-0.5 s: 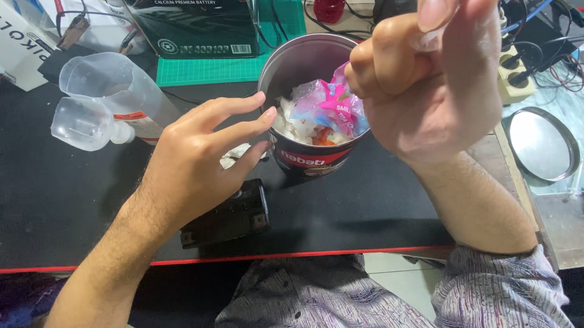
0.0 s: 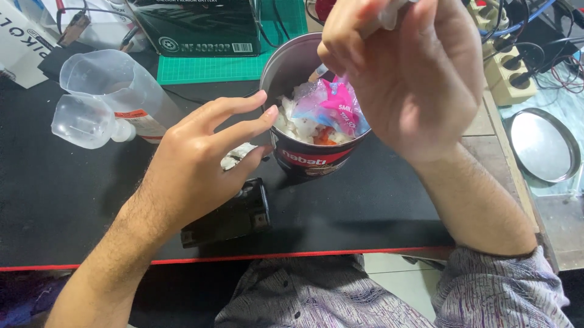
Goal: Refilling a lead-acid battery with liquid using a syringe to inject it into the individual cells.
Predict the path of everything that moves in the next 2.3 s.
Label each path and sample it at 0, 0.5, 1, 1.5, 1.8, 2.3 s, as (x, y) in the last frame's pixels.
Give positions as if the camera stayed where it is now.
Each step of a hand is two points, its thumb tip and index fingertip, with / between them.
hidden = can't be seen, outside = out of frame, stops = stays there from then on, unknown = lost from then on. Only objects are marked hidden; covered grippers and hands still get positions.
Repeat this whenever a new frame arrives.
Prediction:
small clear plastic syringe: (383, 20) (433, 50) (328, 103) (242, 177) (242, 175) (251, 178)
left hand: (263, 144)/(275, 117) (264, 146)/(274, 118) (203, 207)/(187, 152) (225, 257)/(164, 193) (213, 252)/(168, 191) (207, 250)/(167, 191)
right hand: (421, 14)/(369, 28) (492, 38)/(432, 50) (337, 97)/(322, 99) (237, 180)/(242, 174) (239, 169)/(240, 173) (246, 174)/(249, 173)

